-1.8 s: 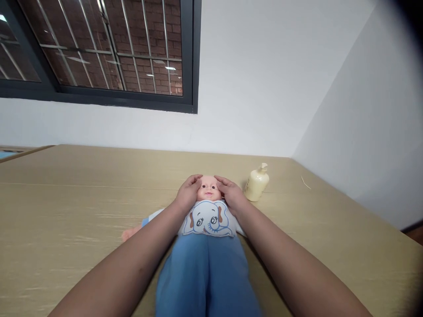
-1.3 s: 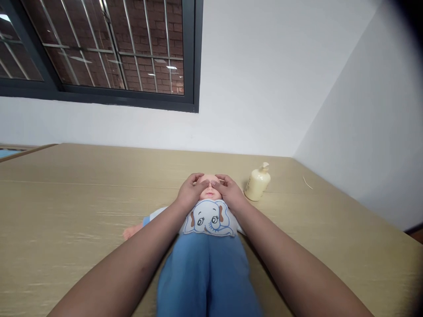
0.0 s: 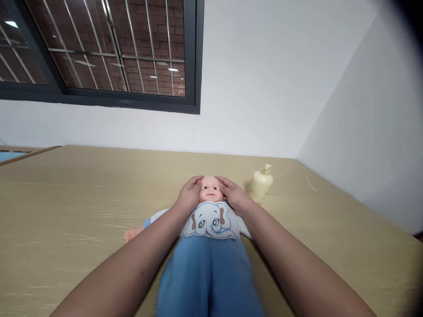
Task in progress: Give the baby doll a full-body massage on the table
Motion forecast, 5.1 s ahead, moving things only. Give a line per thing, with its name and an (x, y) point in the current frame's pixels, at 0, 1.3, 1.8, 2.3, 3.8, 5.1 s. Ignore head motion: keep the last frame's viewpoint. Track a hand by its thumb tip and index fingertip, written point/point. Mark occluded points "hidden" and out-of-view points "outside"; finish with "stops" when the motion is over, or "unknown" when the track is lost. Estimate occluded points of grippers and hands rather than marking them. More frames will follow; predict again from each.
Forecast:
left hand: (202, 182)/(205, 178) (208, 192)/(205, 182) (209, 189)/(206, 181) (211, 193)/(209, 180) (205, 186)/(205, 178) (208, 187)/(204, 177)
right hand: (216, 183)/(214, 178) (213, 194)/(215, 177) (214, 191)/(216, 175) (212, 194)/(216, 175) (218, 190)/(215, 177) (217, 187)/(218, 177)

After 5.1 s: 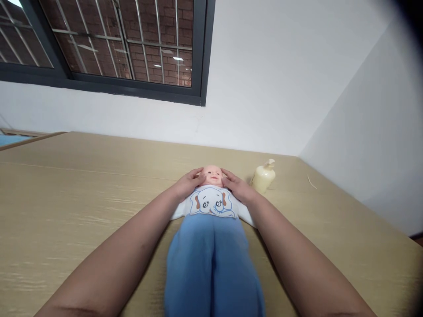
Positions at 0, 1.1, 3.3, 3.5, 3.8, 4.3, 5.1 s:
right hand: (220, 179)/(221, 169) (219, 177)/(220, 170) (224, 177)/(221, 180) (229, 172)/(227, 174) (274, 153)/(267, 149) (278, 165)/(268, 158) (235, 171)/(229, 165)

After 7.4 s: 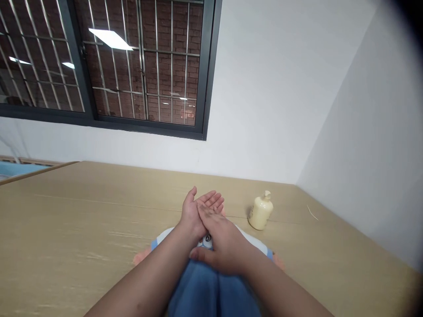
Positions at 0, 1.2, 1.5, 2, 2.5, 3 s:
left hand: (198, 188)/(213, 191) (188, 183)/(206, 186) (200, 189)/(216, 193) (189, 183)/(207, 185) (197, 188)/(206, 193) (203, 220)/(205, 224)
right hand: (188, 257)/(199, 207) (185, 266)/(194, 211) (191, 247)/(200, 205) (181, 278)/(192, 211) (200, 244)/(199, 222) outside/(197, 307)

